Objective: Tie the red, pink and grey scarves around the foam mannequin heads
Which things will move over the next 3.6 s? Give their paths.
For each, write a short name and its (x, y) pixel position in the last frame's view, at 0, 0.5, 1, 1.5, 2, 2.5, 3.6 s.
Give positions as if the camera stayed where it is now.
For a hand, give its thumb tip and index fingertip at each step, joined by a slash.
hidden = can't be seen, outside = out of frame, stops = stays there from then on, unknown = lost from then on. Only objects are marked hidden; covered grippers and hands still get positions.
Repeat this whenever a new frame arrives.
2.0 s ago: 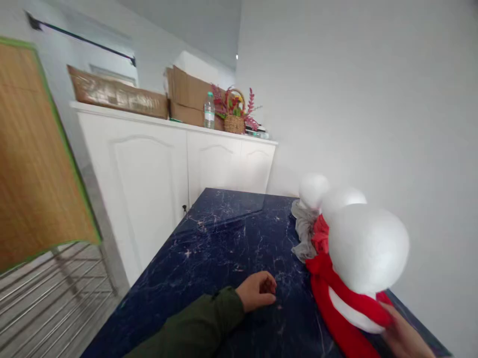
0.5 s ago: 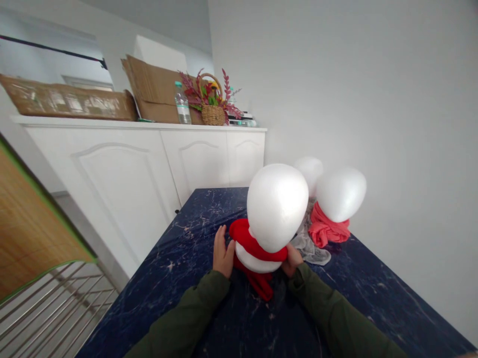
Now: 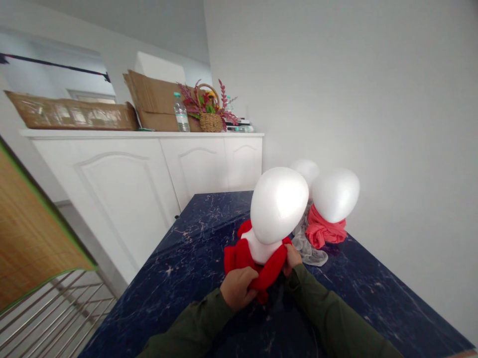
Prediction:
white foam mannequin head: (276, 212) (272, 215) (232, 215) (187, 198) stops
red scarf: (252, 265) (258, 292) (255, 290) (248, 280) (248, 284) (257, 313) (229, 275)
left hand: (256, 289)/(261, 280) (242, 250)/(231, 237) (239, 241)/(230, 229) (200, 218)/(184, 215) (202, 223)/(172, 225) (257, 279)/(256, 257) (226, 335)/(221, 346)

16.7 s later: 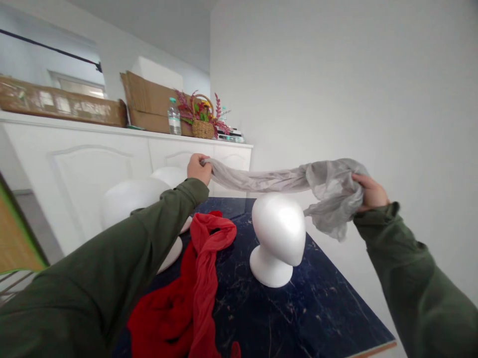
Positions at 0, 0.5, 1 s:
grey scarf: (306, 182) (209, 270) (210, 277)
left hand: (208, 166)/(209, 160) (215, 173)/(222, 163) (207, 259)/(208, 251)
right hand: (351, 176)/(337, 176) (230, 333)/(222, 279) (284, 274)/(294, 261)

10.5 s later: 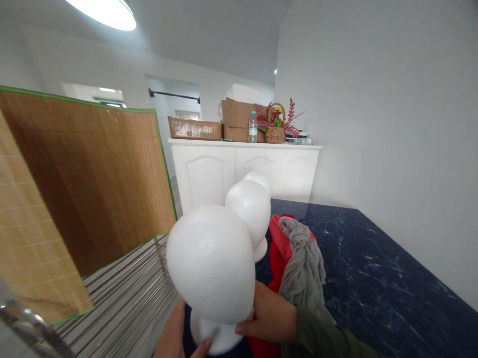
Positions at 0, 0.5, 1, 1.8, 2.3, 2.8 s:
white foam mannequin head: (214, 273) (320, 253) (373, 243) stops
grey scarf: (304, 268) (304, 268) (304, 268) (307, 279) (322, 308) (373, 339)

